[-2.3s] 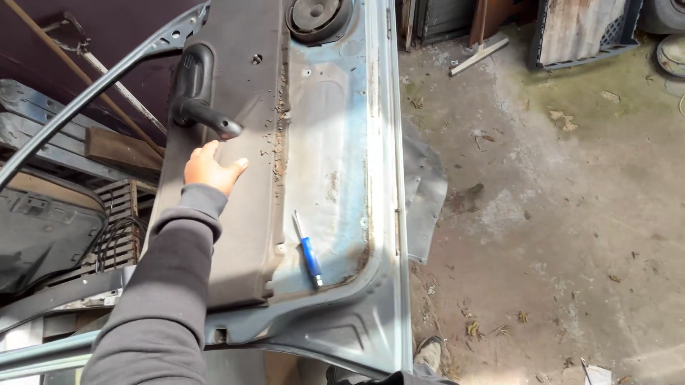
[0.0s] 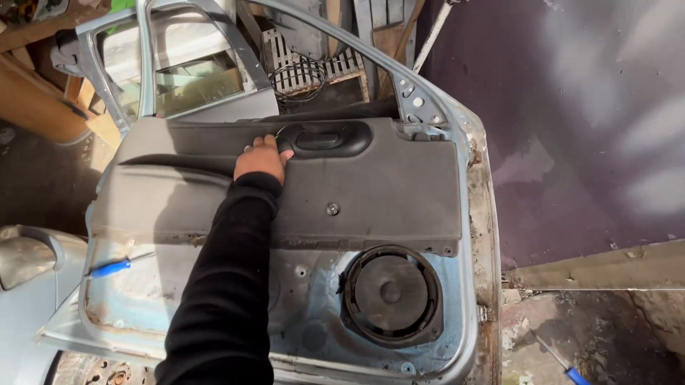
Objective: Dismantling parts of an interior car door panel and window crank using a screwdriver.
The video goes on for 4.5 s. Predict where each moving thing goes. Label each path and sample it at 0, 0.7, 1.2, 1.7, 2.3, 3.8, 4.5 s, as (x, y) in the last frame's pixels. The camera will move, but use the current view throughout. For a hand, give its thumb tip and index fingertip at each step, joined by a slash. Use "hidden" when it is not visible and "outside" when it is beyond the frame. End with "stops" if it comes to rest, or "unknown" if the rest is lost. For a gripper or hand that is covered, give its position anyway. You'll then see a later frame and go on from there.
black interior door handle: (316, 140) (333, 135) (330, 131) (324, 132) (319, 137) (319, 137) (327, 135)
left hand: (291, 150)/(270, 141) (341, 160)/(343, 134) (316, 92)/(323, 123) (315, 96)/(334, 117) (284, 160)/(270, 149) (288, 161)/(275, 136) (324, 158)/(308, 118)

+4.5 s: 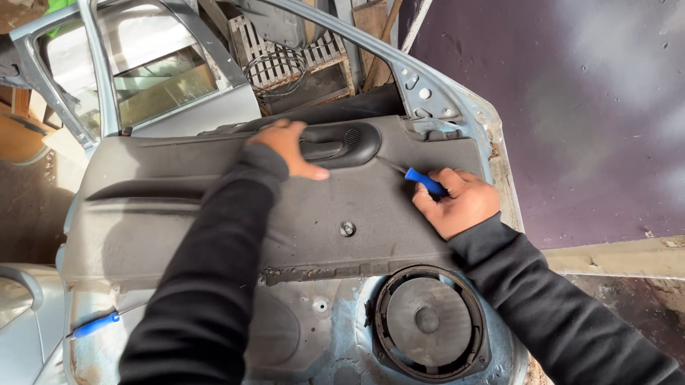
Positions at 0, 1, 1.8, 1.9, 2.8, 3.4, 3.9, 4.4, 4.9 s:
blue-handled screwdriver: (412, 174) (405, 178) (355, 188) (360, 182) (363, 190) (370, 180) (357, 177) (375, 163) (393, 148)
black interior door handle: (326, 145) (318, 148) (318, 148) (318, 145) (320, 149) (317, 149) stops
left hand: (325, 171)/(301, 126) (304, 196)/(263, 161) (303, 196)/(266, 166) (304, 197)/(267, 166) (305, 197)/(270, 168) (303, 202)/(269, 172) (302, 203)/(268, 174) (303, 202)/(270, 176) (303, 197)/(271, 174)
right hand: (419, 188)/(431, 179) (412, 190)/(423, 181) (367, 199)/(374, 191) (368, 194)/(381, 188) (358, 206)/(366, 208) (377, 193)/(384, 172) (365, 188)/(370, 172) (359, 178)/(365, 175) (383, 168)/(406, 157)

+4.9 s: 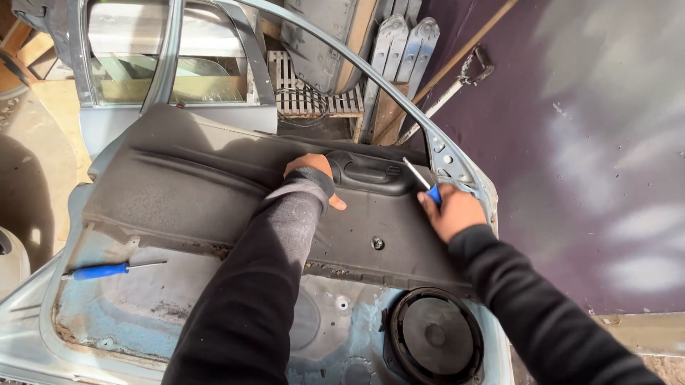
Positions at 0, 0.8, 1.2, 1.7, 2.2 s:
blue-handled screwdriver: (431, 191) (408, 168) (407, 170) stops
left hand: (345, 210)/(317, 184) (341, 207)/(313, 170) (339, 210)/(311, 171) (343, 209)/(312, 175) (337, 212)/(309, 178)
right hand: (421, 204)/(438, 202) (391, 203)/(415, 187) (391, 201)/(414, 190) stops

